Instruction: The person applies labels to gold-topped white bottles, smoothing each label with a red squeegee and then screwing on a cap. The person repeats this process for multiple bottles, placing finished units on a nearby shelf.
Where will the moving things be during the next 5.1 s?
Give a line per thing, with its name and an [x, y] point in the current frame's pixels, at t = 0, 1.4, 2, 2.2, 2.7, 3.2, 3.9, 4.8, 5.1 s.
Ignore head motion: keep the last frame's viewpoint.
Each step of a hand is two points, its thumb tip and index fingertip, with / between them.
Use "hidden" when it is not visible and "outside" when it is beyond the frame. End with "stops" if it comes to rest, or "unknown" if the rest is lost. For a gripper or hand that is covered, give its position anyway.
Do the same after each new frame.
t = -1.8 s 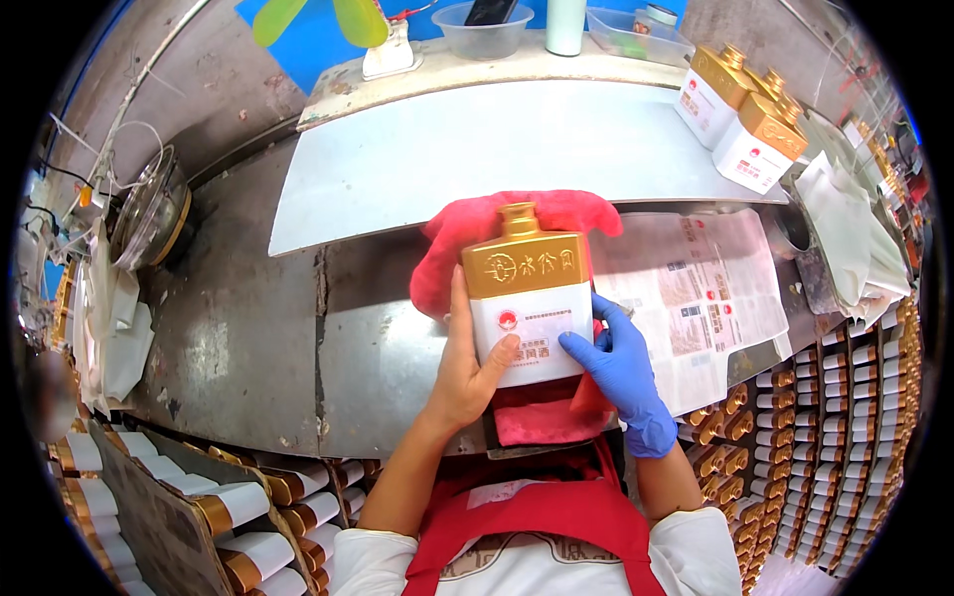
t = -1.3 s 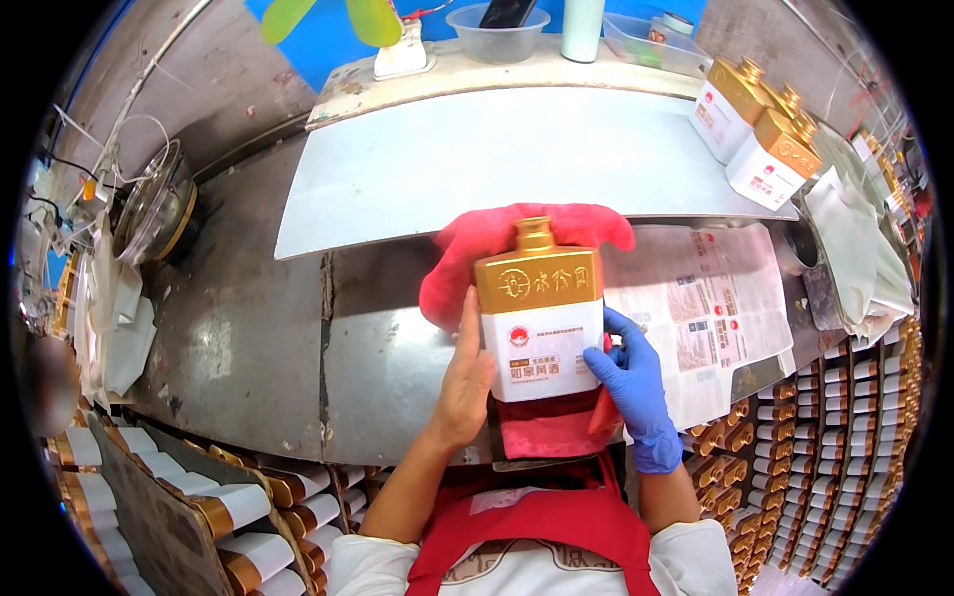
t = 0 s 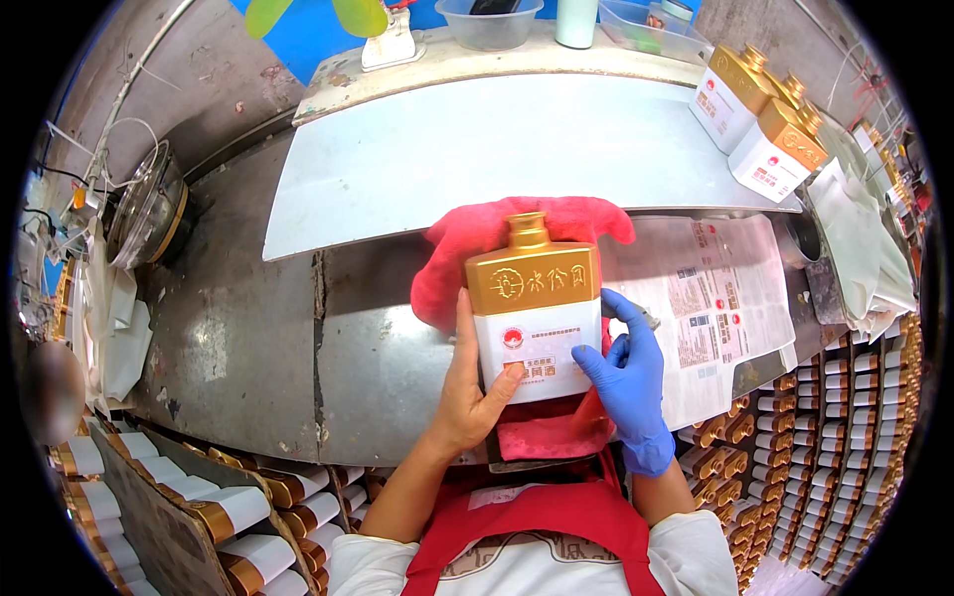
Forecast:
red squeegee: [587, 414] [583, 391] [666, 336] [635, 341] [650, 327] [540, 415] [596, 407] [510, 281] [578, 417]
left hand: [520, 367]/[462, 295] [513, 336]/[472, 273] [515, 359]/[469, 286] [507, 365]/[465, 289] [522, 372]/[475, 289] [514, 424]/[459, 329] [501, 433]/[511, 420] [475, 426]/[477, 421] [457, 416]/[457, 408]
right hand: [573, 353]/[605, 299] [560, 327]/[598, 275] [682, 309]/[664, 294] [634, 350]/[661, 303] [652, 329]/[678, 295] [567, 423]/[549, 418] [608, 430]/[597, 428] [530, 283]/[522, 255] [600, 434]/[586, 438]

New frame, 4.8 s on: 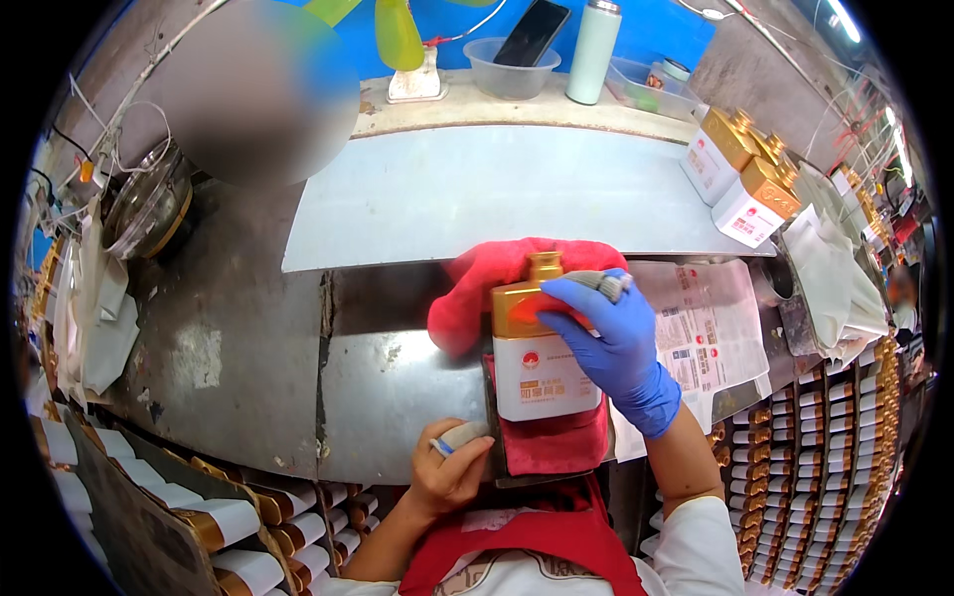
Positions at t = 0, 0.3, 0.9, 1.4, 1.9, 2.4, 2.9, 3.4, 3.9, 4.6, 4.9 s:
red squeegee: [534, 310] [580, 435] [531, 376] [718, 387] [713, 338] [738, 385] [717, 368] [751, 376] [756, 370] [739, 379] [656, 410]
thin strip decal: hidden hidden hidden hidden hidden hidden hidden [744, 330] [745, 329] [671, 337] [575, 343]
left hand: [482, 445]/[486, 439] [464, 436]/[466, 427] [489, 432]/[463, 377] [475, 438]/[425, 375] [472, 428]/[428, 371] [498, 432]/[439, 367] [478, 433]/[438, 373] [477, 429]/[443, 372] [479, 433]/[442, 375] [484, 388]/[493, 371] [521, 335]/[546, 337]
right hand: [549, 313]/[547, 288] [598, 451]/[588, 453] [543, 416]/[532, 399] [719, 347]/[707, 351] [715, 303]/[701, 283] [747, 355]/[739, 329] [723, 329]/[714, 306] [754, 341]/[765, 328] [752, 335]/[751, 334] [736, 335]/[739, 337] [607, 348]/[604, 339]

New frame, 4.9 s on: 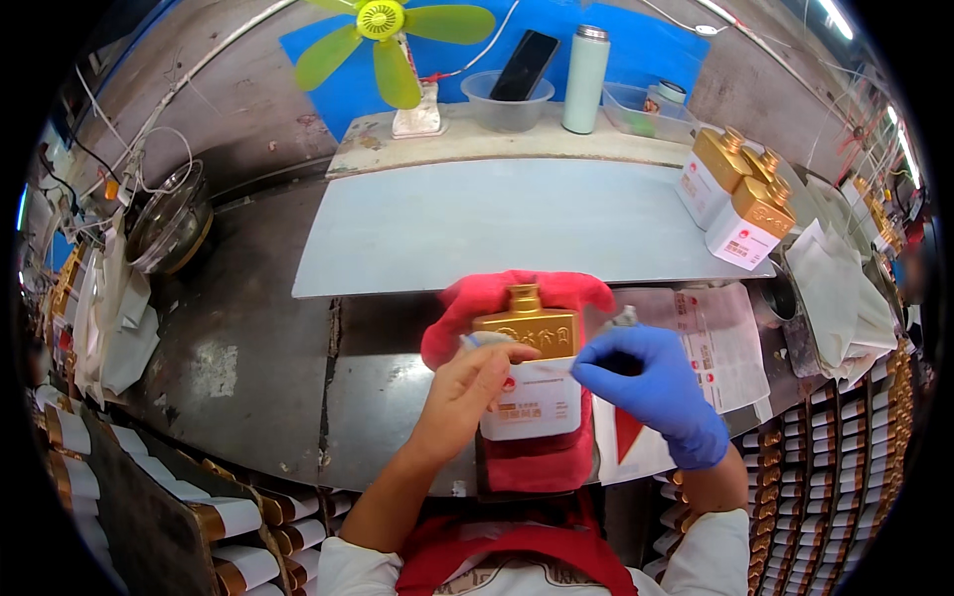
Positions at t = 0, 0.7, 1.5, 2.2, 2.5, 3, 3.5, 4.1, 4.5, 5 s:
red squeegee: [626, 432] [583, 377] [581, 368] [578, 366] [577, 366] [576, 367] [566, 389] [552, 417] [553, 422] [598, 404]
thin strip decal: [549, 367] [532, 315] [532, 307] [527, 308] [534, 305] [533, 307] hidden hidden hidden hidden
left hand: [498, 358]/[524, 360] [512, 316]/[507, 313] [510, 310]/[506, 311] [498, 307]/[494, 297] [518, 314]/[521, 287] [517, 316]/[523, 291] [516, 316]/[522, 291] [523, 314]/[526, 290] [522, 315]/[527, 293] [511, 308]/[535, 288]
right hand: [578, 371]/[577, 363] [554, 312]/[558, 308] [552, 309]/[557, 309] [552, 309]/[558, 311] [551, 310]/[557, 310] [553, 311]/[559, 309] [562, 350]/[547, 299] [566, 344]/[555, 288] [554, 339]/[552, 284] [584, 335]/[579, 275]

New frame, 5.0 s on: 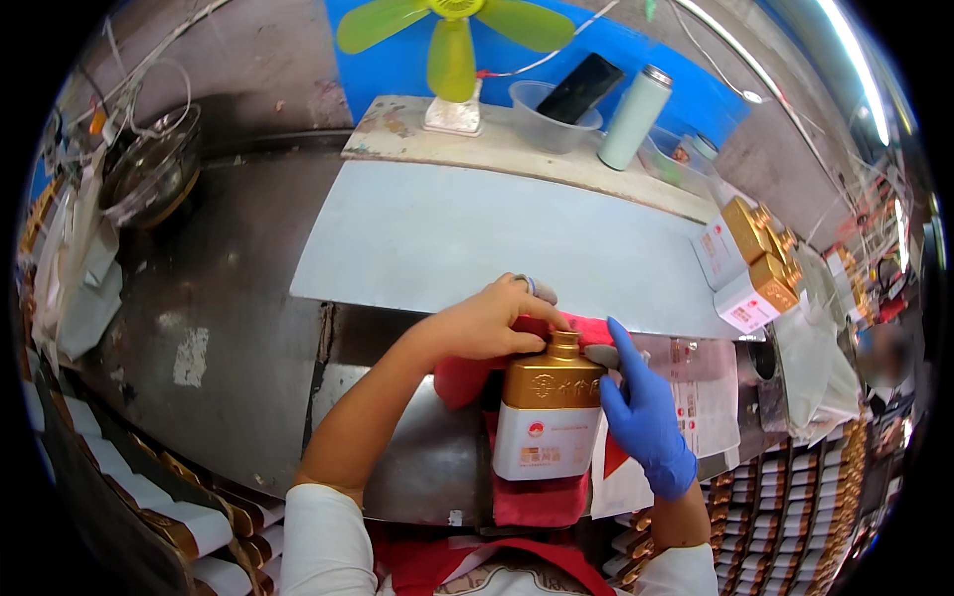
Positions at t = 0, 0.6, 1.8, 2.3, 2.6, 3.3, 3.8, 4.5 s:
gold-topped white bottle: [549, 413] [549, 415] [553, 429] [547, 445] [559, 446] [552, 471] [726, 265] hidden
red squeegee: [613, 453] hidden [623, 407] [634, 447] [663, 470] [658, 503] [780, 296] [719, 288]
left hand: [539, 347]/[564, 330] [518, 448]/[480, 367] [550, 379]/[532, 362] [522, 482]/[520, 461] [584, 500]/[600, 440] [477, 534]/[466, 505] [420, 451]/[428, 428] [400, 468]/[387, 459]
right hand: [607, 385]/[612, 326] [563, 390]/[524, 346] [573, 356]/[563, 349] [584, 401]/[570, 392] [604, 427]/[586, 415] [589, 489]/[586, 465] [758, 221]/[754, 221] [701, 220]/[698, 219]

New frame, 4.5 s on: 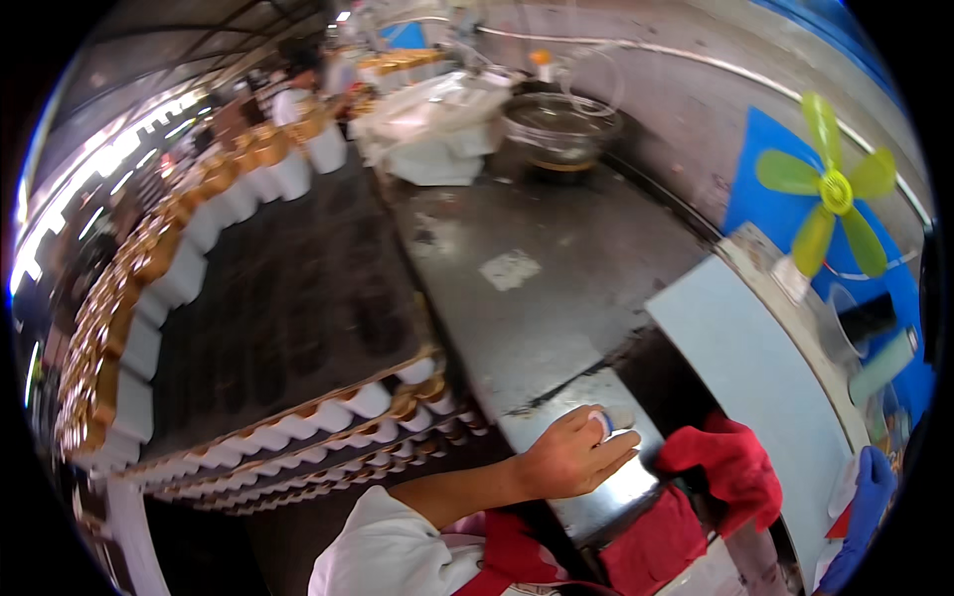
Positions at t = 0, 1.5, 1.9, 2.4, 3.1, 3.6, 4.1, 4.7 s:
gold-topped white bottle: [317, 137] [403, 137] [692, 505] [677, 500] [650, 485] [650, 495] [661, 503] [692, 504]
red squeegee: [841, 521] [770, 546] [661, 594] outside outside outside [746, 565] outside
left hand: [625, 450]/[633, 436] [355, 122]/[359, 55] [709, 494]/[729, 449] [686, 490]/[694, 451] [672, 475]/[676, 445] [677, 485]/[679, 447] [686, 493]/[689, 453] [690, 488]/[700, 442]
right hand: [868, 459]/[867, 458] [790, 480]/[794, 460] [688, 544]/[718, 522] [687, 552]/[700, 539] outside/[728, 578] [734, 561]/[756, 535] [757, 529]/[768, 519] [740, 574]/[740, 577]

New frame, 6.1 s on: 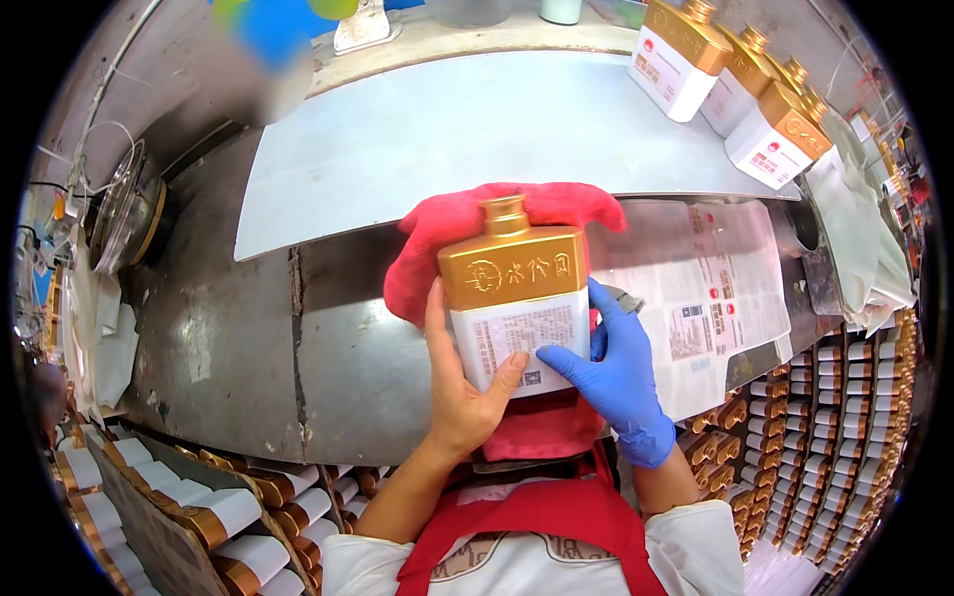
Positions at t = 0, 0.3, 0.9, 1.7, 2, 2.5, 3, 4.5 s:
red squeegee: hidden [586, 411] [600, 406] [585, 378] [585, 380] [598, 372] [599, 382] [591, 397]
printed label with barcode: [525, 347] [524, 347] [530, 341] [529, 340] [524, 339] [523, 320] [523, 325] [530, 339]
left hand: [520, 356]/[449, 279] [522, 362]/[444, 280] [526, 359]/[445, 271] [503, 317]/[441, 258] [511, 304]/[437, 243] [515, 308]/[433, 243] [508, 333]/[435, 257] [507, 329]/[442, 258]
right hand: [550, 357]/[586, 279] [547, 353]/[579, 283] [555, 351]/[583, 279] [546, 312]/[568, 275] [538, 309]/[565, 265] [551, 312]/[563, 275] [563, 319]/[565, 285] [553, 340]/[576, 285]

